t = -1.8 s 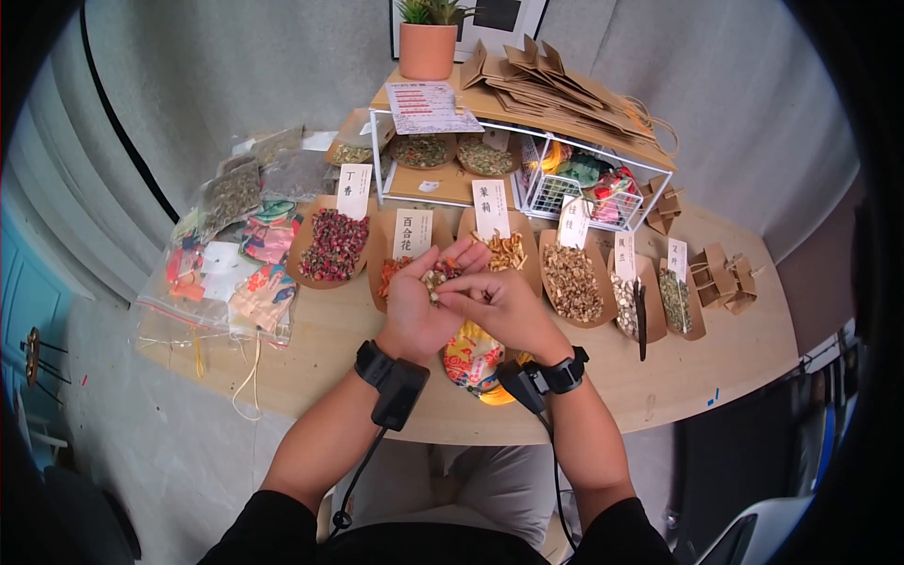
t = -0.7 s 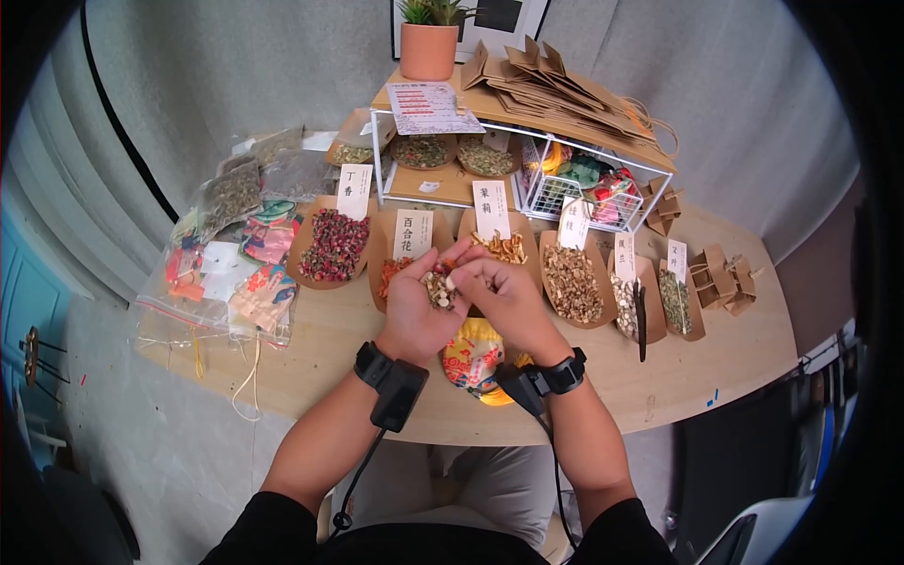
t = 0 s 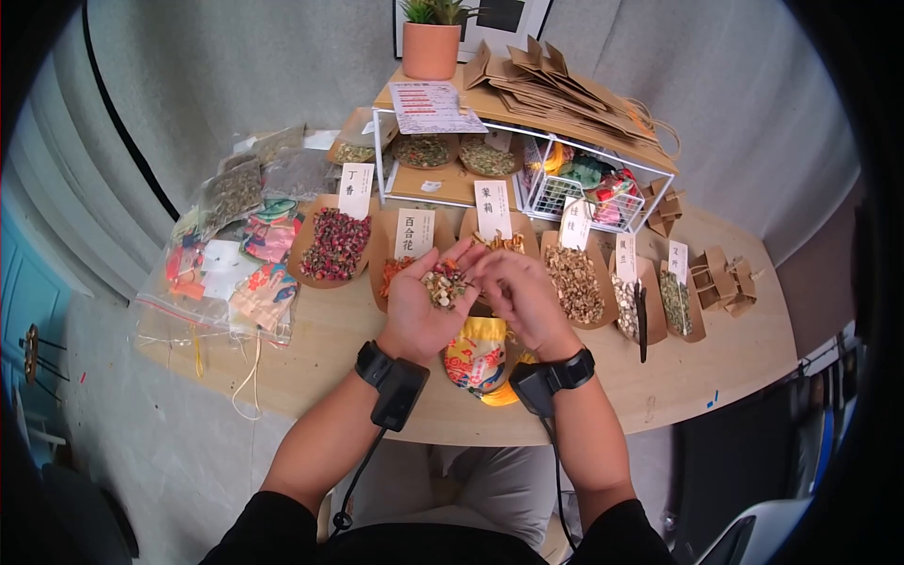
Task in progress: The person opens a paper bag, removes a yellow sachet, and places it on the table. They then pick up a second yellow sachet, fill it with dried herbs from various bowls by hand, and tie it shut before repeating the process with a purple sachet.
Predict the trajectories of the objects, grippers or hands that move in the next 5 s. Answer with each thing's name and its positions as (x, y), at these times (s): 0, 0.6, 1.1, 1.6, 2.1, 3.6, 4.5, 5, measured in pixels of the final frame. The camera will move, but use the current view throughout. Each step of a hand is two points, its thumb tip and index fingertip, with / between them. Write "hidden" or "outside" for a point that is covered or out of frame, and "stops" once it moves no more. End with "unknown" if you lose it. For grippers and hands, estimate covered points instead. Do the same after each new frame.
handful of mixed dried herbs: (444, 285) (438, 287) (447, 290) (453, 300) (456, 289) (432, 334) (446, 340) (448, 341)
left hand: (430, 252)/(467, 240) (431, 250)/(468, 240) (438, 252)/(474, 244) (450, 253)/(496, 254) (445, 253)/(472, 251) (419, 297)/(454, 273) (430, 305)/(467, 286) (433, 305)/(467, 288)
right hand: (485, 269)/(469, 268) (457, 278)/(450, 279) (471, 270)/(460, 271) (457, 284)/(456, 268) (494, 250)/(483, 264) (446, 351)/(438, 332) (470, 338)/(467, 327) (510, 306)/(494, 308)

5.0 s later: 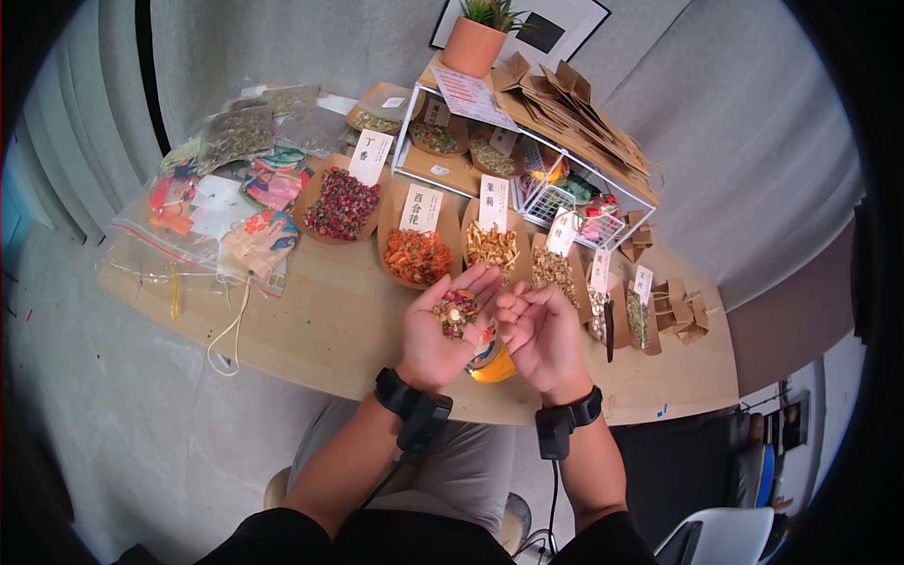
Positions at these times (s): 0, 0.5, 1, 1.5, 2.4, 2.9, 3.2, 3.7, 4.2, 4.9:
right hand: (525, 284)/(512, 283) (476, 313)/(473, 303) (512, 290)/(500, 290) (471, 327)/(466, 315) (472, 318)/(470, 305) (524, 295)/(512, 293) (496, 320)/(482, 320) (469, 334)/(468, 320) (502, 309)/(486, 314) (489, 315)/(481, 307)

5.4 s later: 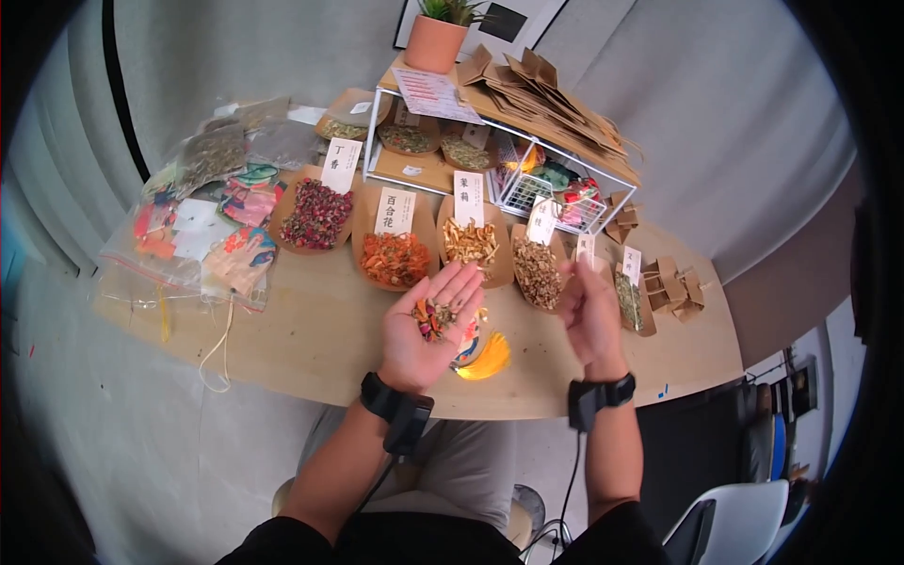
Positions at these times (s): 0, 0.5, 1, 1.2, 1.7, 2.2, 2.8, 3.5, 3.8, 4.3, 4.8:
left hand: (425, 278)/(457, 262) (429, 278)/(469, 265) (433, 278)/(478, 269) (428, 278)/(473, 269) (431, 280)/(474, 270) (429, 279)/(470, 269) (428, 279)/(471, 269) (423, 278)/(460, 266) stops
right hand: (585, 257)/(557, 267) (608, 253)/(590, 262) (451, 322)/(446, 306) (457, 313)/(456, 300) (451, 314)/(452, 300) (493, 305)/(480, 310) (443, 335)/(446, 318) (490, 277)/(469, 295) (487, 351)/(485, 354) (511, 335)/(504, 351) (443, 319)/(445, 304)

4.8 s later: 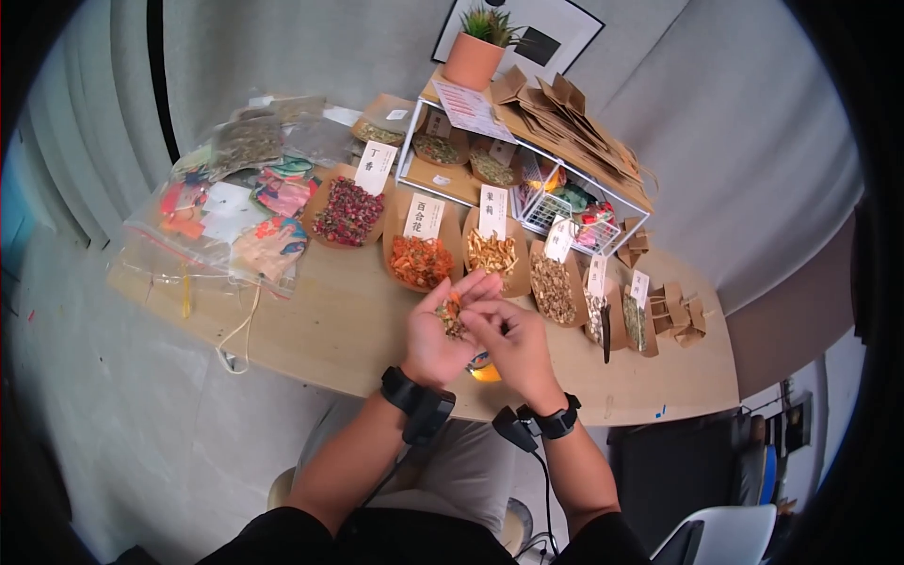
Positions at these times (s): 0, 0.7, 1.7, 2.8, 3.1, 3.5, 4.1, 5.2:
handful of mixed dried herbs: (452, 316) (391, 326) (391, 263) (388, 244) (403, 251) (410, 258) (389, 247) (391, 249)
left hand: (445, 280)/(482, 270) (375, 287)/(406, 271) (382, 220)/(415, 208) (386, 206)/(416, 198) (403, 211)/(440, 211) (417, 219)/(458, 226) (385, 207)/(417, 201) (383, 205)/(418, 201)
right hand: (468, 320)/(470, 307) (395, 142)/(364, 169) (454, 237)/(447, 234) (463, 244)/(464, 241) (444, 257)/(445, 241) (435, 266)/(436, 245) (462, 246)/(468, 236) (454, 252)/(452, 244)

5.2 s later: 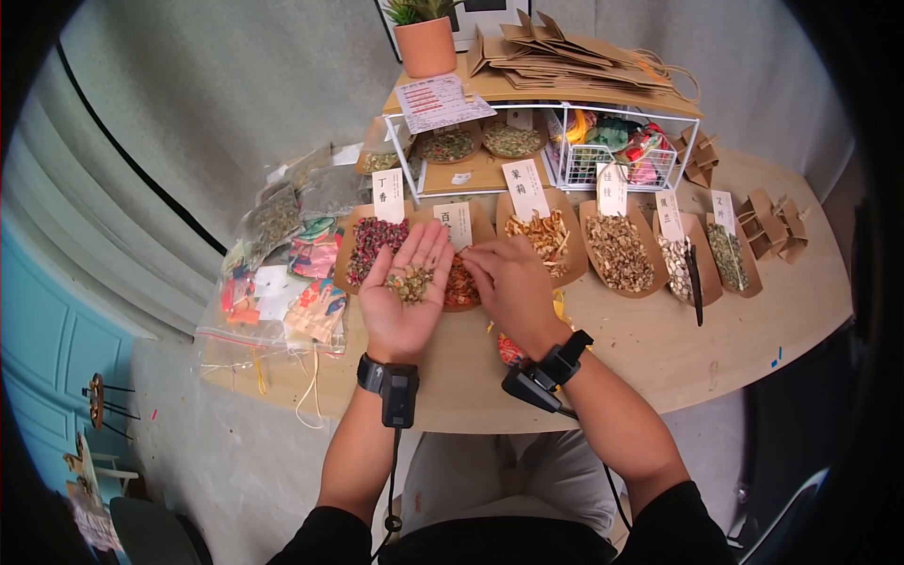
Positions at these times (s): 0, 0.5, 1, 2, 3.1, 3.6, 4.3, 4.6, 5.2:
handful of mixed dried herbs: (410, 282) (425, 288) (429, 290) (430, 290) (441, 296) stops
left hand: (383, 245)/(420, 223) (406, 244)/(451, 231) (412, 247)/(458, 233) (413, 247)/(459, 236) (428, 253)/(474, 247) stops
right hand: (473, 264)/(467, 256) (460, 283)/(458, 273) (465, 278)/(464, 267) (478, 263)/(472, 256) (469, 287)/(453, 276) (471, 280)/(463, 269) (489, 269)/(481, 253) (524, 231)/(523, 224) (587, 215)/(606, 207)

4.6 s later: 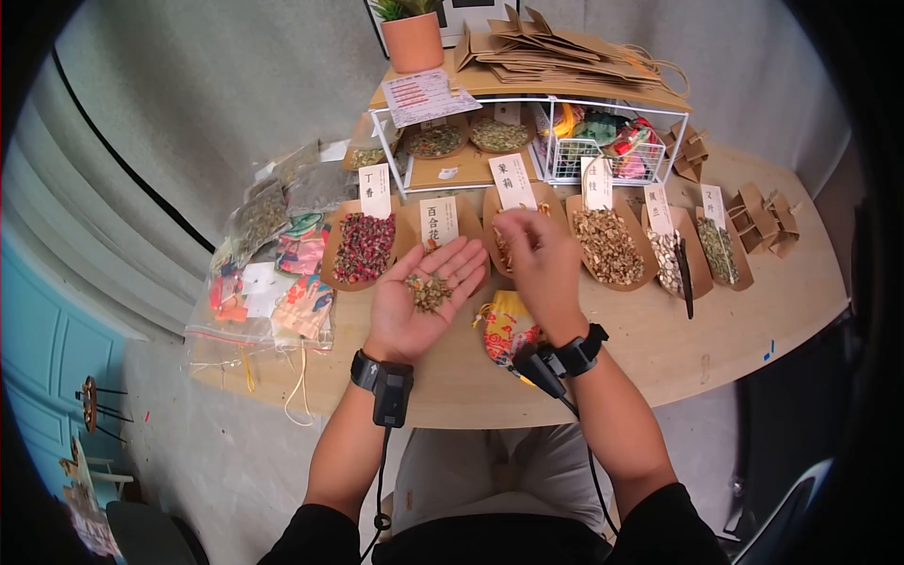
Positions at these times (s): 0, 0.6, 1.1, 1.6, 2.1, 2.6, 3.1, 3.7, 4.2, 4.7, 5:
right hand: (511, 223)/(509, 217) (575, 208)/(594, 199) (447, 312)/(437, 295) (451, 284)/(450, 268) (453, 280)/(449, 265) (461, 272)/(453, 248) (450, 297)/(442, 283) (456, 269)/(449, 258) (619, 236)/(619, 229) (485, 292)/(483, 280) (472, 289)/(474, 284)

